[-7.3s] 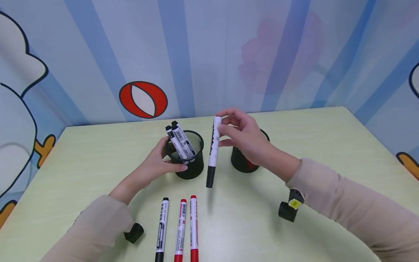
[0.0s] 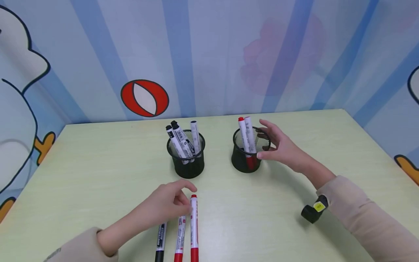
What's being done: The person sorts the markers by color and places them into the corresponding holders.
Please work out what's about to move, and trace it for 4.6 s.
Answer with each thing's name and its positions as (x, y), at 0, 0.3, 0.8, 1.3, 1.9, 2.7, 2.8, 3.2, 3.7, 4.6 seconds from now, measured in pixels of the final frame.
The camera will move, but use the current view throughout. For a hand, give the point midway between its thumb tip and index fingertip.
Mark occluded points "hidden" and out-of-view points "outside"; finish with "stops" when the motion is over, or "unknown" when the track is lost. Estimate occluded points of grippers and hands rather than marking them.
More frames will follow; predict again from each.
white marker with red cap and red label: (194, 229) (194, 229) (194, 229) (196, 229) (197, 230) (204, 226) (206, 224) (213, 207) (227, 186) (235, 154)
left hand: (196, 195) (198, 195) (200, 195) (204, 200) (213, 202) (219, 193) (221, 190) (223, 172) (232, 153) (231, 125)
right hand: (254, 135) (251, 139) (250, 142) stops

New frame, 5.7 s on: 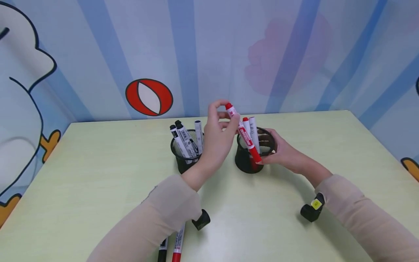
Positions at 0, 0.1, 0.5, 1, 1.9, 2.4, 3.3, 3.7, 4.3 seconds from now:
white marker with red cap and red label: (244, 133) (242, 132) (241, 127) (245, 133) (244, 142) stops
left hand: (231, 110) (230, 109) (228, 105) (236, 108) (238, 119) (239, 122) (238, 118) (236, 113) (235, 114)

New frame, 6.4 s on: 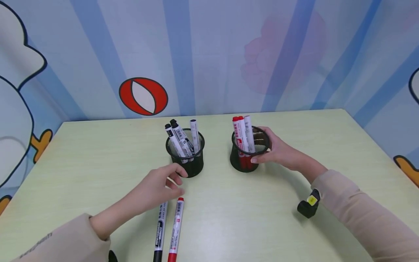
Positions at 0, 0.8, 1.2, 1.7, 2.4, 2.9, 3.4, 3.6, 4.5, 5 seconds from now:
white marker with red cap: (176, 231) (176, 231) (179, 232) (182, 230) (186, 223) (199, 216) (214, 205) (218, 200) (234, 166) (237, 142)
left hand: (187, 181) (187, 197) (190, 201) (195, 201) (203, 189) (209, 180) (220, 170) (221, 166) (232, 134) (231, 113)

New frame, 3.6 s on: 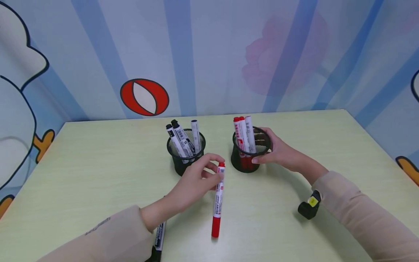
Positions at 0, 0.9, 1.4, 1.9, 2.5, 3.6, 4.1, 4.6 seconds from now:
white marker with red cap: (219, 200) (235, 166) (238, 142) (241, 127) (242, 125) (244, 140) stops
left hand: (222, 166) (233, 134) (232, 114) (233, 100) (231, 100) (235, 119) (237, 123) (234, 123)

